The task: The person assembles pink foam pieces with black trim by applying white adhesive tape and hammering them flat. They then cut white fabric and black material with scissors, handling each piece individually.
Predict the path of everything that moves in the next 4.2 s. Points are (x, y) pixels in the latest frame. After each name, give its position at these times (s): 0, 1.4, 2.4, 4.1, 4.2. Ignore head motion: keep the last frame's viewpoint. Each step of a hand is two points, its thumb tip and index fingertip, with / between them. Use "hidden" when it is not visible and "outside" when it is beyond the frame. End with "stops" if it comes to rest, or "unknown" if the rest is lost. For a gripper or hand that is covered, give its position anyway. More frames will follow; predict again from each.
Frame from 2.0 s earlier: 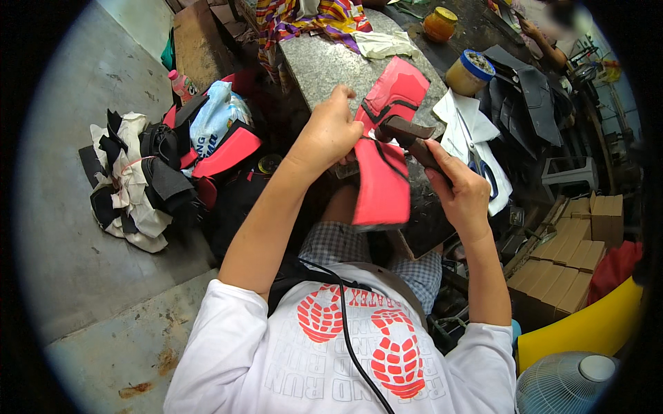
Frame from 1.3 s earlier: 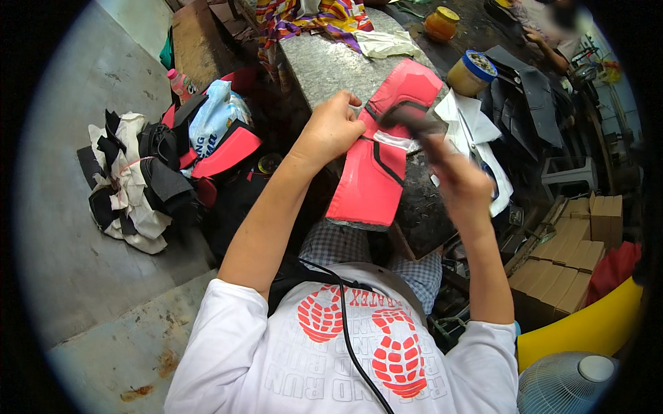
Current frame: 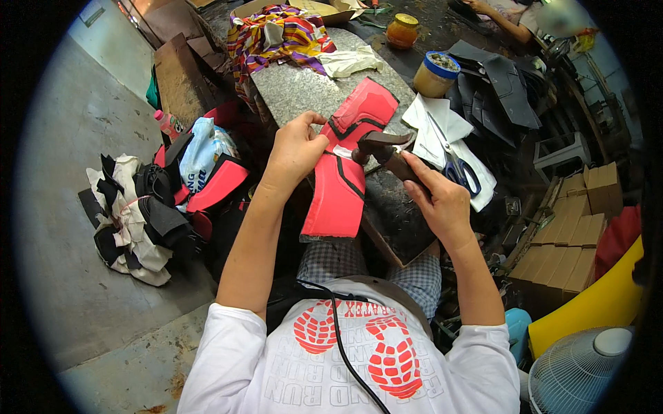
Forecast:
pink foam piece with black trim: (344, 155) (365, 159) (335, 189) (509, 74) (527, 67)
hammer with wooden handle: (398, 166) (429, 202) stops
blue-handled scissors: (450, 153) (449, 160) (432, 159) (456, 160) (456, 160)
left hand: (318, 138)/(318, 123) (338, 152)/(351, 140) (307, 180)/(323, 167) (366, 133)/(355, 108) (364, 133)/(349, 102)
right hand: (408, 188)/(408, 157) (456, 188)/(466, 173) (448, 189)/(461, 167) (508, 111)/(514, 83) (527, 93)/(536, 68)

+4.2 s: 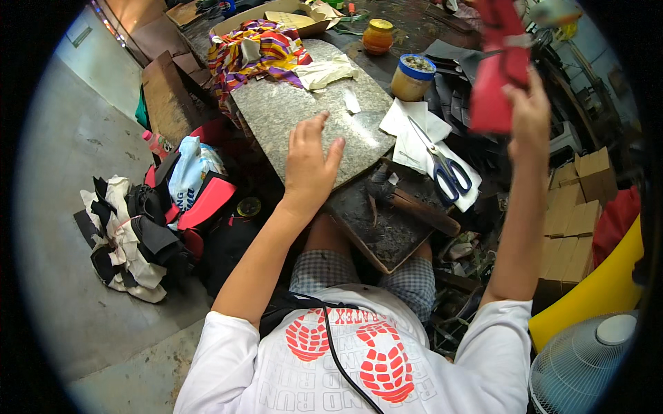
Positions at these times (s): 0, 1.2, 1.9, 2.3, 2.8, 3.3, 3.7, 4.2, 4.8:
blue-handled scissors: (436, 156) (436, 156) (436, 156) (436, 156) (436, 156) (436, 156) (435, 158) (489, 166) (469, 163)
crumpled off-white cloth: (327, 71) (311, 101) (436, 152) (434, 121) (443, 127) (448, 199) hidden hidden hidden
folded white fabric sheets: (425, 145) (425, 145) (425, 145) (425, 145) (425, 145) (425, 145) (425, 145) (446, 156) (424, 91)
left hand: (341, 139)/(324, 110) (310, 129)/(296, 114) (330, 233)/(331, 222) (305, 249)/(308, 234) (380, 189)/(387, 173) (427, 201)/(444, 182) (452, 226)/(427, 226) (420, 157)/(444, 138) (373, 98)/(378, 86)
right hand: (504, 82)/(512, 57) (347, 121)/(346, 117) (454, 162)/(455, 145) (448, 156)/(454, 125) (457, 152)/(457, 141) (479, 174)/(478, 164) (447, 181)/(456, 173) (496, 186)/(489, 178) (475, 177)/(477, 170)

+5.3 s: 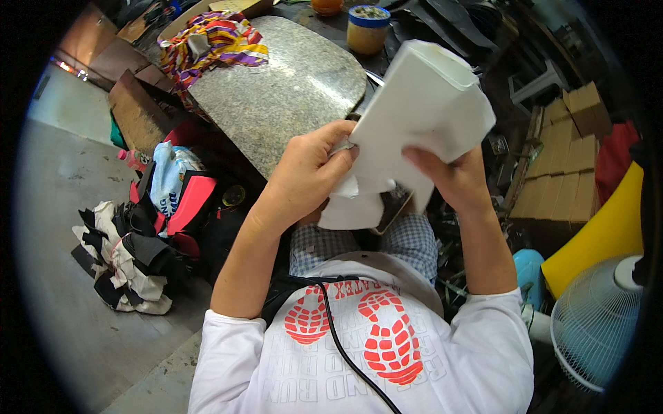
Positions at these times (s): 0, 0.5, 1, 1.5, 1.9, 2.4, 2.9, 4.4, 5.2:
folded white fabric sheets: (414, 124) (434, 231) hidden hidden hidden hidden hidden hidden hidden
colorful striped cloth: (210, 47) (210, 47) (210, 47) (210, 47) (208, 47) (204, 69) (210, 107) (138, 133) (157, 118)
shallow cardboard box: (220, 8) (220, 8) (220, 8) (220, 8) (220, 8) (220, 8) (220, 8) (208, 24) (210, 26)
left hand: (343, 151)/(355, 139) (397, 185)/(390, 168) (375, 168)/(374, 159) (321, 95)/(313, 82) (237, 54)/(215, 44) (244, 85)/(248, 78) (238, 146)/(233, 130) (129, 115)/(133, 108) (165, 122)/(166, 118)
right hand: (414, 152)/(416, 120) (449, 226)/(448, 200) (485, 340)/(489, 334) (472, 312)/(493, 308) (411, 211)/(417, 196) (324, 131)/(328, 123) (234, 130)/(226, 114) outside (241, 131)/(232, 105)

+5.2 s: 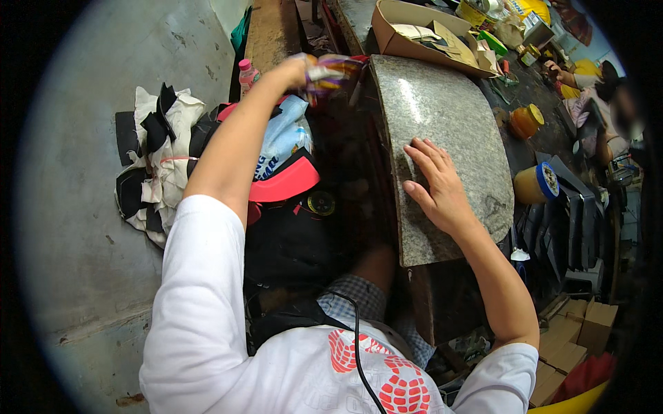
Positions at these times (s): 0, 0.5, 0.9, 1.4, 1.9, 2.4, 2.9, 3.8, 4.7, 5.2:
hammer with wooden handle: (490, 308) (490, 308) (490, 308) (482, 299) (531, 240) (534, 261) stops
colorful striped cloth: (327, 78) (348, 99) (348, 99) hidden hidden hidden hidden hidden hidden hidden
bundle of cream and black fabric: (159, 160) (159, 160) (159, 160) (159, 160) (159, 160) (159, 160) (159, 160) (159, 160) (169, 159) (147, 115)
bunch of dark gray material pieces: (204, 137) (204, 137) (204, 137) (204, 137) (204, 137) (204, 137) (204, 137) (204, 137) (218, 181) (205, 180)
left hand: (311, 77)/(314, 73) (356, 155)/(355, 153) (374, 159)/(365, 134) (445, 219)/(450, 204) (436, 221)/(445, 217) (437, 222)/(446, 218) (437, 221)/(445, 217) (397, 325)/(406, 321) (201, 152)/(155, 139) (141, 115)/(96, 95)
right hand: (403, 183)/(410, 147) (406, 178)/(411, 143) (386, 331)/(357, 296) (469, 306)/(490, 285) (521, 245)/(534, 234) (436, 279)/(474, 247) (438, 278)/(475, 246) (506, 263)/(507, 246) (417, 334)/(420, 316) (506, 308)/(512, 300)

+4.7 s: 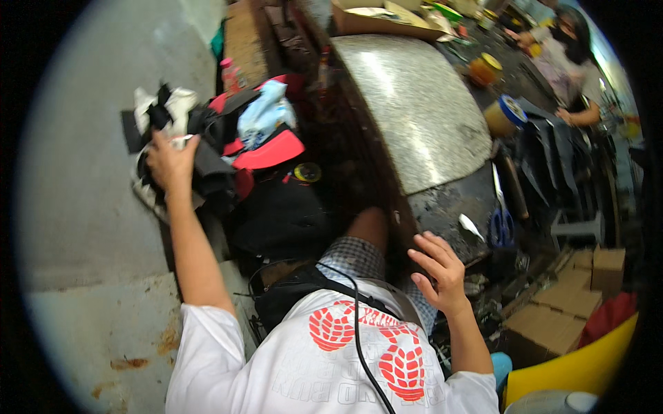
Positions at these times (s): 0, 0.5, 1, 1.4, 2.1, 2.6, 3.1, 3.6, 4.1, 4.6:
blue-handled scissors: (500, 209) (500, 209) (500, 219) (554, 219) (511, 212) (507, 209) (512, 249) (502, 240) stops
bundle of cream and black fabric: (168, 145) (155, 90) (448, 125) (446, 128) (451, 133) (454, 136) (450, 127) (437, 114) (398, 78) (231, 101)
bunch of dark gray material pieces: (212, 166) (205, 137) (478, 187) (481, 221) (481, 221) (481, 221) (481, 221) (481, 221) (459, 156) (444, 148)
pink tie string: hidden hidden (471, 112) (467, 116) (475, 122) (475, 122) (475, 122) (424, 83) (386, 87) (357, 92)
left hand: (195, 138)/(154, 131) (152, 87)/(115, 75) (481, 148)/(457, 82) (455, 164)/(441, 108) (468, 182)/(464, 148) (471, 186)/(468, 150) (466, 173)/(441, 104) (434, 138)/(435, 106) (359, 79)/(364, 67) (185, 71)/(191, 66)
right hand: (416, 273)/(415, 253) (502, 237)/(506, 227) (497, 242)/(506, 235) (530, 241)/(538, 225) (527, 227)/(497, 240) (515, 221)/(497, 232) (505, 243)/(510, 254) (534, 212)/(548, 181) (444, 192)/(481, 158) (451, 191)/(490, 165)

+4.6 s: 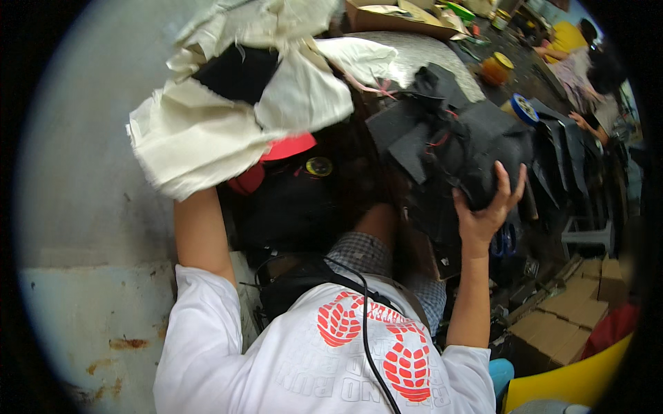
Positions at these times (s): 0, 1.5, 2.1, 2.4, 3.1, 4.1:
blue-handled scissors: (503, 236) (503, 236) (503, 236) (503, 236) (503, 236) (503, 215)
bundle of cream and black fabric: (243, 93) (223, 112) stops
bunch of dark gray material pieces: (454, 145) (476, 157) (504, 56) (508, 61) hidden (450, 56)
narrow black strips: hidden hidden (382, 33) (393, 40) (415, 56) (430, 121)
pink tie string: (368, 87) hidden (399, 30) (435, 102) (434, 162) hidden
left hand: (199, 63)/(204, 59) (439, 192)/(454, 124) (380, 36)/(380, 22) (420, 126)/(431, 115) (432, 12)/outside (478, 189)/(496, 181)
right hand: (460, 189)/(499, 163) (455, 210)/(518, 172) (577, 44)/(595, 47) (559, 14)/(563, 8) unknown

